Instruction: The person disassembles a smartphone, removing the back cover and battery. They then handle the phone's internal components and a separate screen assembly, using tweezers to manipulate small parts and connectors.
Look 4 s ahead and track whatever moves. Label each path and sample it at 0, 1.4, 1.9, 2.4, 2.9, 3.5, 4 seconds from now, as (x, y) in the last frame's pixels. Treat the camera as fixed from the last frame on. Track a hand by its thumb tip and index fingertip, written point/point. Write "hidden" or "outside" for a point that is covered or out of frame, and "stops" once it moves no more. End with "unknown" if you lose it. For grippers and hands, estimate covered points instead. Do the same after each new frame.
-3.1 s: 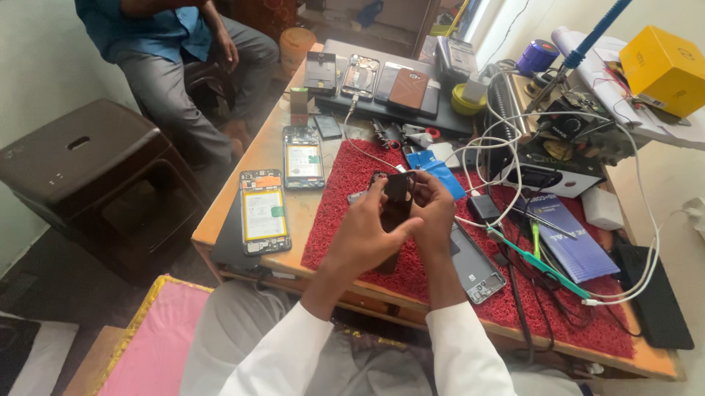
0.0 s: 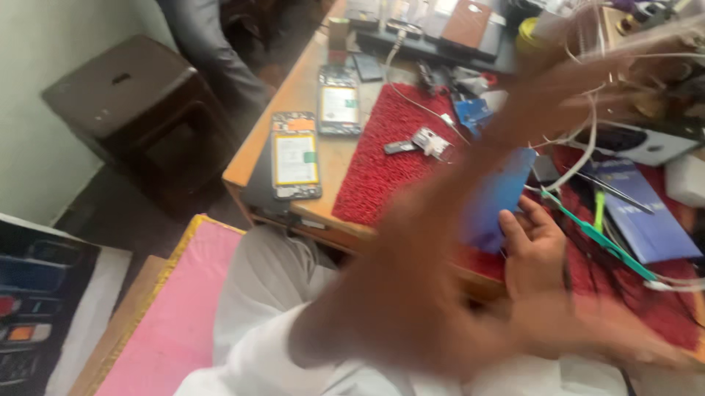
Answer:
open phone with orange patch: (295, 155) (305, 136) (280, 129) (254, 149) (354, 187) (363, 210) (277, 179)
blue gradient back cover: (498, 200) (508, 196) (505, 196) (496, 203) (468, 204) stops
right hand: (504, 224)/(508, 201) (519, 216)/(526, 195) (517, 216)/(523, 196) (512, 216)/(522, 194) (430, 237)/(411, 201) (395, 236)/(381, 198) (325, 179)/(328, 165)

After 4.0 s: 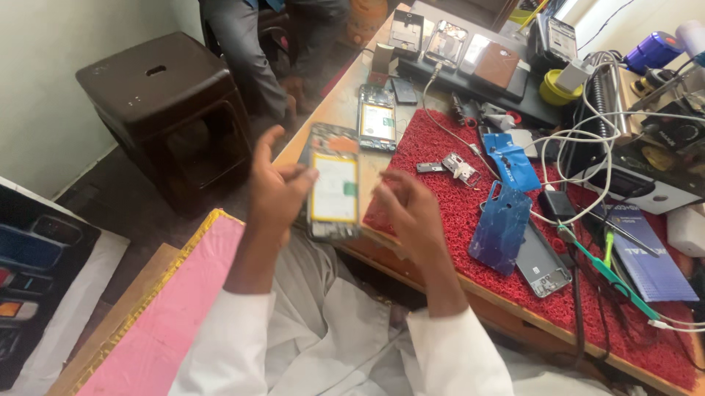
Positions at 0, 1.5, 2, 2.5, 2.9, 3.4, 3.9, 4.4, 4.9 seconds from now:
open phone with orange patch: (334, 181) (331, 163) (322, 173) stops
open phone with black motherboard: (377, 117) (428, 216) (407, 213) stops
blue gradient back cover: (500, 227) (500, 227) (500, 227) (523, 243) (442, 207) (413, 201) stops
left hand: (316, 174)/(284, 131) (363, 155)/(336, 129) (413, 187)/(427, 185) (397, 181)/(428, 179) (378, 177)/(424, 179) (374, 180)/(416, 179) (378, 181)/(422, 183) stops
right hand: (380, 189)/(379, 175) (436, 233)/(460, 200) (444, 240)/(471, 219) (506, 242)/(539, 219) (419, 235)/(438, 210) (393, 227)/(407, 202) stops

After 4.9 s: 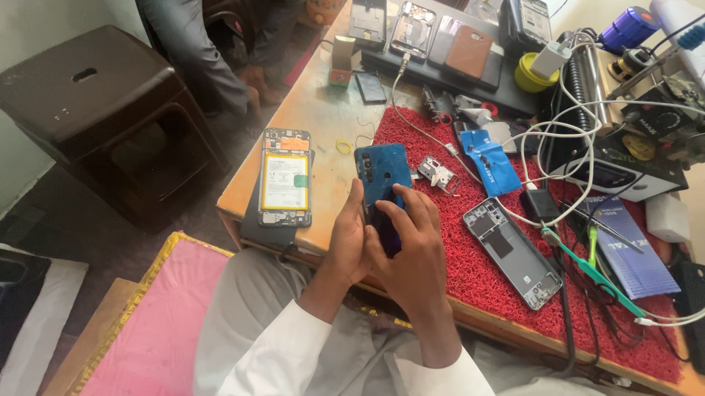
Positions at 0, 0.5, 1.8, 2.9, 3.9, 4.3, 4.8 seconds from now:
blue gradient back cover: (386, 198) (386, 199) (381, 202) (482, 243) (510, 249) stops
left hand: (352, 181)/(395, 183) (350, 182)/(394, 182) (341, 178)/(388, 173) (337, 180)/(384, 168) (341, 176)/(387, 164) (343, 176)/(388, 166) (347, 176)/(390, 165)
right hand: (371, 231)/(382, 203) (371, 231)/(382, 202) (371, 249)/(403, 211) (497, 288)/(517, 245) (519, 300)/(538, 262) (516, 300)/(547, 254) (515, 303)/(551, 256)

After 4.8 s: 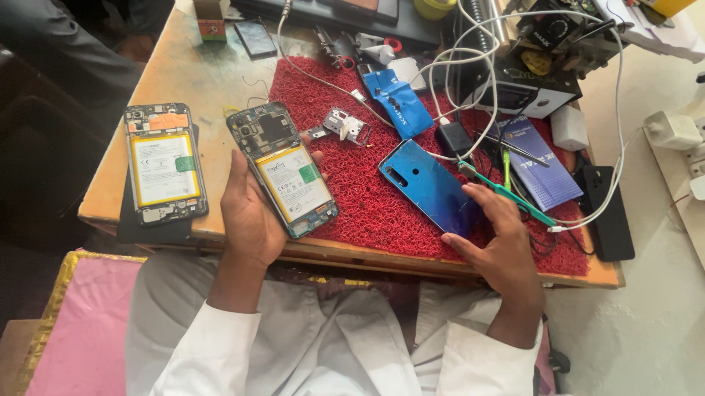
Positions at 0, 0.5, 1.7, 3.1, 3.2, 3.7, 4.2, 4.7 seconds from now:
open phone with black motherboard: (282, 169) (284, 169) (283, 170) (276, 172) (277, 172) (276, 173) (273, 173) (269, 174)
blue gradient back cover: (431, 190) (433, 190) (423, 190) (415, 186) (415, 184) (421, 186) (427, 200) (396, 149)
gray phone housing: hidden hidden hidden hidden hidden hidden (420, 205) (398, 211)
left hand: (231, 148)/(282, 125) (234, 148)/(285, 125) (234, 149)/(282, 124) (228, 153)/(278, 128) (228, 153)/(278, 129) (224, 156)/(277, 133) (223, 156)/(274, 135) (219, 157)/(269, 134)
right hand: (443, 239)/(467, 185) (453, 229)/(463, 189) (408, 219)/(427, 180) (395, 201)/(414, 174) (396, 200)/(414, 173) (393, 193)/(412, 143) (410, 183)/(424, 131) (393, 125)/(388, 76)

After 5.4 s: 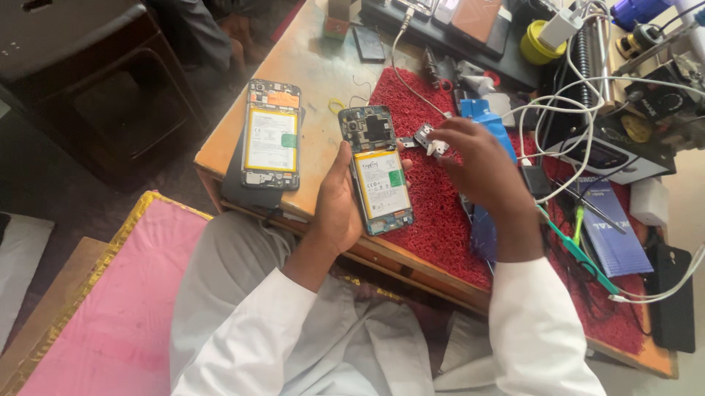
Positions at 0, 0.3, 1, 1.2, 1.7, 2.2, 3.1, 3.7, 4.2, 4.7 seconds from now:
open phone with black motherboard: (376, 171) (373, 172) (372, 170) (375, 169) (384, 162) (390, 169) (383, 169) (388, 171) stops
small motherboard cover plate: (431, 140) (431, 140) (431, 140) (431, 140) (431, 140) (435, 135) (460, 151) (401, 125) (405, 134) (390, 129)
small white scrap: (437, 147) (444, 154) (462, 172) (457, 184) (472, 176) hidden hidden hidden hidden hidden
left hand: (340, 141)/(387, 137) (338, 143)/(384, 137) (338, 142)/(384, 136) (339, 139)/(386, 133) (347, 130)/(394, 126) (357, 134)/(404, 134) (349, 137)/(399, 137) (355, 139)/(396, 138) (353, 137)/(399, 140) (356, 140)/(400, 144)
right hand: (444, 163)/(434, 136) (438, 151)/(434, 144) (471, 171)/(467, 165) (466, 184)/(464, 180) (474, 179)/(473, 156) (428, 145)/(436, 110) (472, 153)/(478, 130) (422, 137)/(426, 119) (426, 148)/(431, 140) (415, 133)/(420, 112)

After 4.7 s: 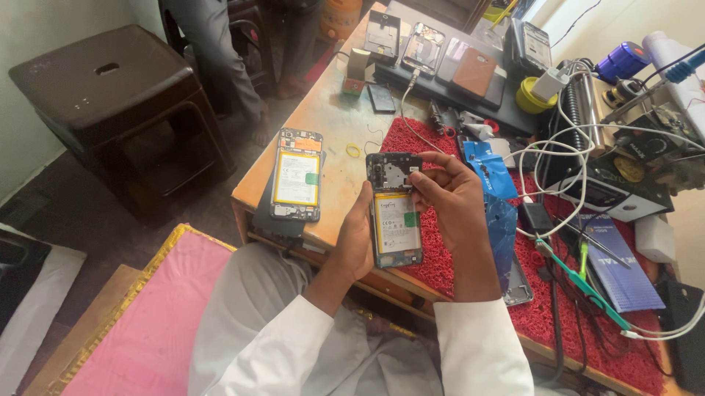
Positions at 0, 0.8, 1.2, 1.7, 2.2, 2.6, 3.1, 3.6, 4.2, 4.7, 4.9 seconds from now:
open phone with black motherboard: (394, 210) (398, 211) (397, 212) (380, 206) (377, 206) (376, 208) (376, 206) (379, 207) (380, 204) (389, 203) (383, 205)
small motherboard cover plate: (395, 173) (396, 172) (400, 183) (479, 185) (486, 169) (370, 139) stops
crumpled blue plastic sheet: (489, 169) (489, 169) (489, 169) (489, 169) (489, 169) (489, 169) (484, 178) (491, 179) (502, 180) stops
black and silver screen assembly: (498, 150) (498, 150) (498, 150) (498, 150) (498, 150) (498, 150) (498, 150) (483, 148) (542, 132) (461, 173) (400, 196)
left hand: (366, 182)/(405, 185) (375, 186)/(403, 183) (367, 182)/(406, 186) (349, 180)/(390, 175) (344, 182)/(384, 170) (341, 184)/(384, 172) (341, 182)/(385, 172) (343, 182)/(386, 172) (345, 178)/(389, 170) (356, 175)/(398, 174) (356, 174)/(402, 177)
right hand: (418, 175)/(422, 157) (411, 178)/(418, 159) (429, 180)/(429, 169) (506, 185)/(508, 177) (498, 165)/(499, 156) (426, 134)/(432, 124) (472, 168)/(490, 172) (453, 158)/(460, 147) (585, 125)/(579, 117) (454, 243)/(458, 229) (414, 260)/(413, 246)

